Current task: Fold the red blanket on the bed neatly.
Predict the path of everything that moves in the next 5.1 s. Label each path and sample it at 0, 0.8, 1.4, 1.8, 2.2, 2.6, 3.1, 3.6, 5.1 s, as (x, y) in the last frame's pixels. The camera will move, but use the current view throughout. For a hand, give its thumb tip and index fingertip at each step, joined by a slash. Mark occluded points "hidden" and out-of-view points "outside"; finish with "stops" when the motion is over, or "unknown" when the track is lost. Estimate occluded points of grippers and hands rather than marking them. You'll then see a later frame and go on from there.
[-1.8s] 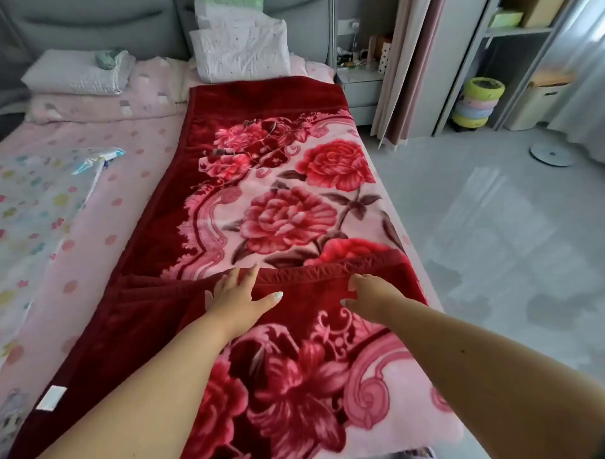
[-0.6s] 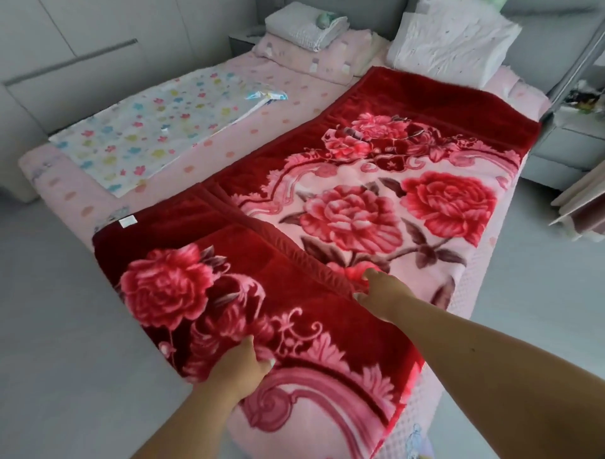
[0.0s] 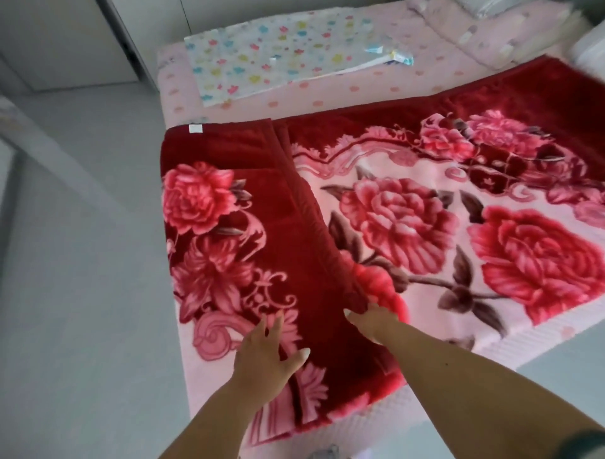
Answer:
red floral blanket: (369, 237) (369, 237) (331, 252) (331, 251) (352, 240) (348, 243) (335, 230) (320, 223) (349, 235)
left hand: (312, 348)/(279, 309) (362, 276)/(331, 280) (348, 306)/(328, 293) (384, 292)/(364, 273) (442, 274)/(422, 253) (419, 258)/(394, 261) (342, 188)/(314, 184) (322, 199)/(302, 201) (404, 243)/(370, 237)
right hand: (345, 305)/(373, 302) (345, 224)/(343, 238) (302, 222)/(316, 228) (329, 209)/(325, 203) (379, 196)/(377, 190) (384, 201)/(381, 206) (349, 156)/(351, 166) (306, 149)/(312, 147) (388, 190)/(395, 176)

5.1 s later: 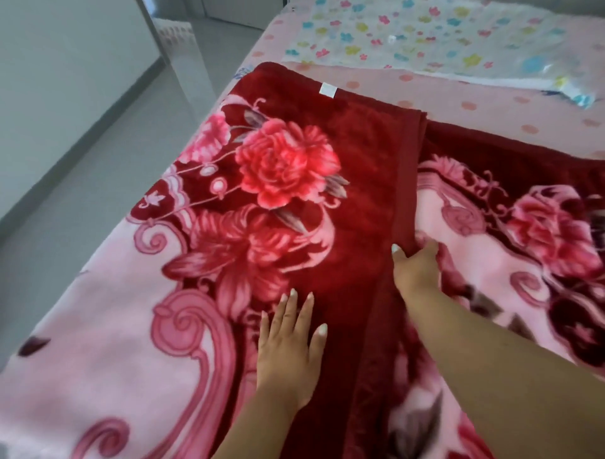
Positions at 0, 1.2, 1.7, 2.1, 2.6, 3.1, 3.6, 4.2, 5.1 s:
red floral blanket: (350, 274) (398, 273) (398, 273) (398, 273) outside outside (477, 312) (370, 292) (373, 298)
left hand: (318, 332)/(305, 290) (589, 451)/(534, 377) outside outside outside outside outside (411, 417)/(403, 429) (418, 454)/(366, 414)
right hand: (393, 247)/(421, 235) outside outside outside outside outside outside (417, 399)/(416, 364) (475, 424)/(456, 404)

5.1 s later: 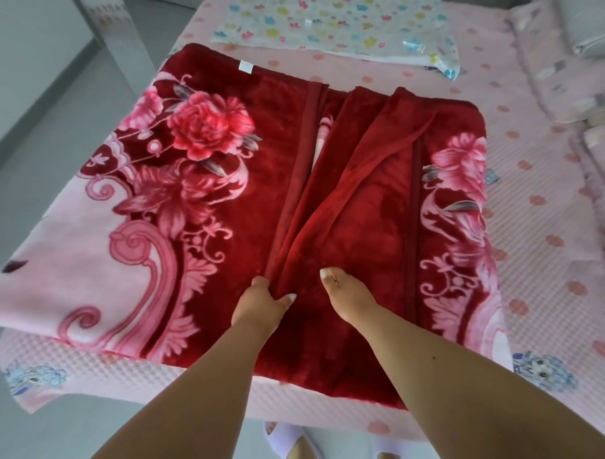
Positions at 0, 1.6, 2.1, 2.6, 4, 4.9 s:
red floral blanket: (288, 227) (232, 180) stops
left hand: (291, 292)/(265, 281) outside outside outside (252, 68)/(279, 68) (344, 119)/(354, 124)
right hand: (324, 270)/(323, 270) outside (15, 95)/(20, 105) (69, 126)/(95, 115) (248, 107)/(250, 123) (335, 138)/(344, 152)

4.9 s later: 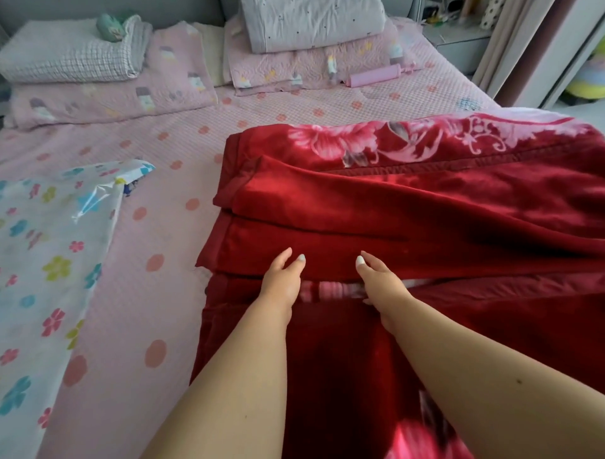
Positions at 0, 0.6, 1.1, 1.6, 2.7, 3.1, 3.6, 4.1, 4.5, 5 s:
red floral blanket: (406, 270) (394, 276) (401, 282) (414, 301) (414, 301) (414, 317) (429, 303) (434, 290) (457, 293) (451, 256)
left hand: (305, 255)/(294, 248) (286, 274)/(294, 273) (331, 237)/(323, 238) (382, 378)/(351, 322) outside outside outside outside outside outside/(525, 291)
right hand: (357, 256)/(359, 249) (371, 208)/(398, 179) (354, 272)/(354, 280) (406, 377)/(396, 322) outside outside outside outside outside outside

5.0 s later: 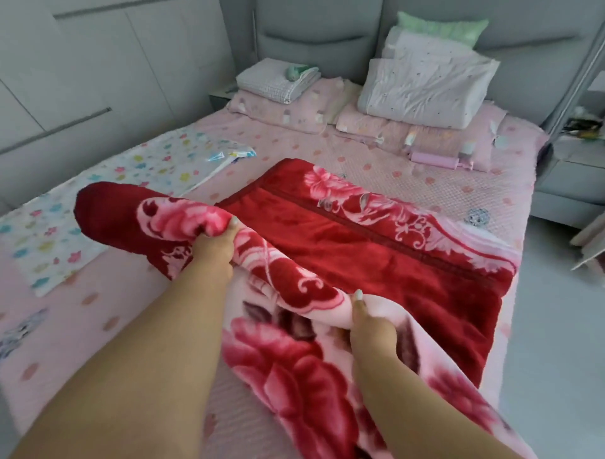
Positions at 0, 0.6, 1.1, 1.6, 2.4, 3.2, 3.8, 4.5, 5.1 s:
red floral blanket: (321, 279) (327, 270) (329, 228) (329, 250) (342, 262) (345, 261) (339, 252) (339, 252) (300, 236)
left hand: (240, 207)/(223, 235) (270, 181)/(257, 195) (318, 121)/(312, 132) (348, 194)/(331, 193) (397, 227)/(374, 225) (455, 253)/(417, 251) (448, 229)/(419, 229) (398, 192)/(377, 200) (354, 175)/(331, 182)
right hand: (354, 303)/(360, 308) (384, 233)/(377, 265) (410, 158)/(406, 163) (396, 172)/(403, 182) (430, 205)/(437, 218) (486, 245)/(482, 242) (451, 206)/(443, 210) (395, 164)/(395, 176) (327, 158)/(328, 165)

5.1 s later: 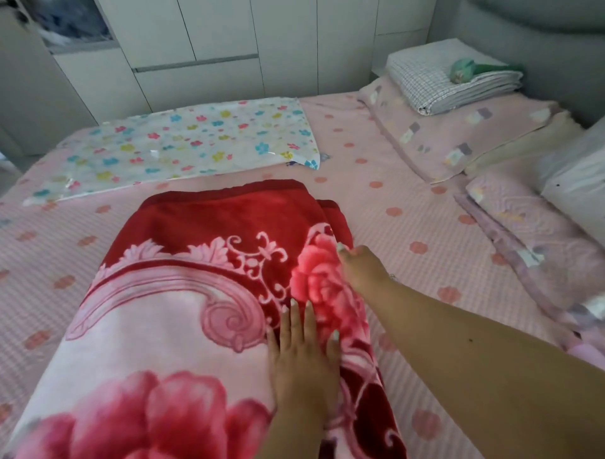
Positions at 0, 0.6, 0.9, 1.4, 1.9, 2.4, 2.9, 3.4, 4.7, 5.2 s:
red floral blanket: (227, 331) (240, 329) (238, 411) (238, 411) (238, 411) (238, 411) (248, 440) (243, 453) outside outside
left hand: (333, 326)/(301, 297) (334, 321)/(318, 297) (334, 328)/(315, 311) (310, 415)/(295, 400) outside outside outside outside outside unknown
right hand: (340, 246)/(344, 256) (353, 213)/(358, 221) (312, 249)/(313, 232) (309, 349)/(314, 321) outside outside outside outside outside outside

